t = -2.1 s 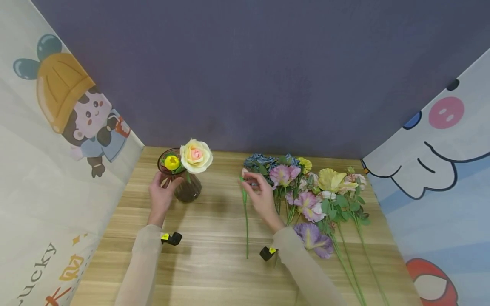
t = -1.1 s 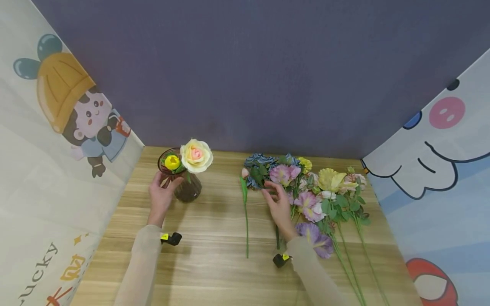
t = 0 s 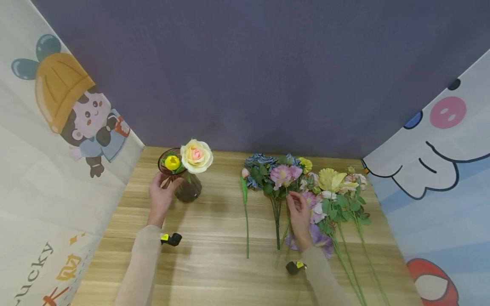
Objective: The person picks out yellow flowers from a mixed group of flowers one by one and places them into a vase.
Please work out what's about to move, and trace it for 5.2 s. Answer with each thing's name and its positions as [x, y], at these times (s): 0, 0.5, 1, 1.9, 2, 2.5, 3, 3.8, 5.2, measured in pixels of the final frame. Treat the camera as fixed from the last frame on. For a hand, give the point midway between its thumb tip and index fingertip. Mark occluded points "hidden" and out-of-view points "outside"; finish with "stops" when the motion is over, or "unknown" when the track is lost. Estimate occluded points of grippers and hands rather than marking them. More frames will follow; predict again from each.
yellow carnation: [305, 166] [305, 166] [305, 166] [305, 167] [305, 166] [312, 160] [320, 144] [321, 134] [330, 111]
right hand: [292, 195] [297, 199] [299, 199] [298, 199] [299, 199] [303, 196] [305, 190] [298, 181] [276, 143]

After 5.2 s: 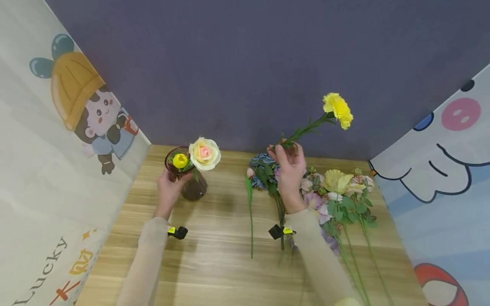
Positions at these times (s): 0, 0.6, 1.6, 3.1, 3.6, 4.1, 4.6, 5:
yellow carnation: [337, 111] [321, 98] [276, 100] [231, 122] [230, 125] [237, 155] [238, 136] [235, 137]
right hand: [282, 143] [262, 130] [236, 138] [211, 152] [212, 152] [214, 146] [223, 143] [221, 143]

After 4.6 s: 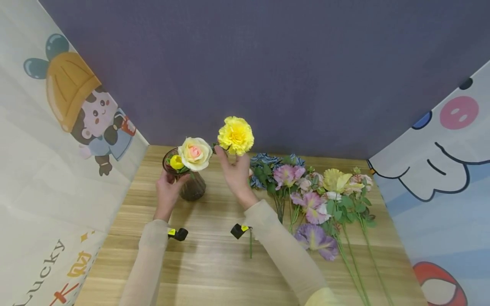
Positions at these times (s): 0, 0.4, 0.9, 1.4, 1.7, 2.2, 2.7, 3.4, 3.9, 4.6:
yellow carnation: [236, 136] [233, 138] [223, 150] [217, 152] [219, 151] [219, 145] [212, 141] [209, 142] [210, 145] [215, 143]
right hand: [220, 144] [219, 143] [212, 155] [209, 156] [218, 149] [227, 152] [221, 150] [212, 146] [214, 147] [223, 147]

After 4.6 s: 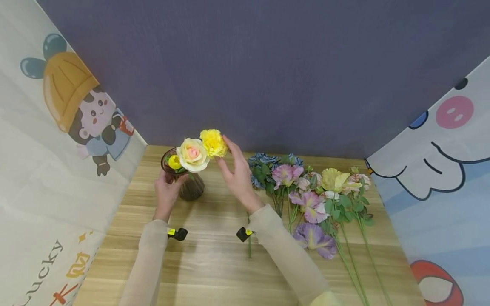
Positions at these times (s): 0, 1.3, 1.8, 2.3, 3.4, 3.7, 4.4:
right hand: [221, 146] [250, 170] [257, 178] [270, 186] [312, 199] [323, 202] [334, 206]

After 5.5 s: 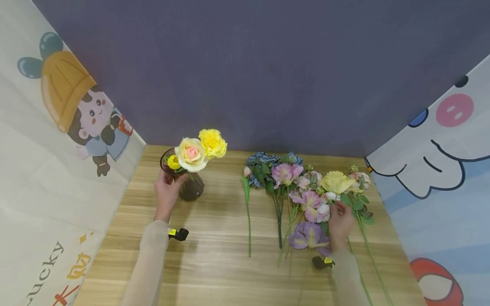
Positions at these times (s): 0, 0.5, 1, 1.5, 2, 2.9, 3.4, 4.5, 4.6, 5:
pale yellow iris: [337, 182] [337, 181] [347, 179] [350, 175] [334, 168] [297, 171] [286, 171] [273, 162] [270, 161] [263, 160]
right hand: [339, 205] [340, 203] [345, 200] [343, 193] [331, 190] [307, 191] [293, 191] [255, 175] [255, 172] [244, 167]

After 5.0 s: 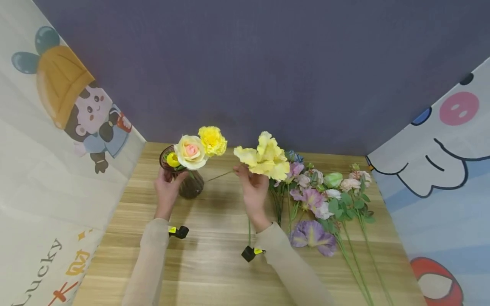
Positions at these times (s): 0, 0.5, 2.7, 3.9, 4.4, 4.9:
pale yellow iris: [263, 158] [256, 151] [209, 167] [204, 168] [199, 172] [190, 178]
right hand: [244, 165] [234, 159] [208, 178] [212, 167] [214, 172] [207, 176]

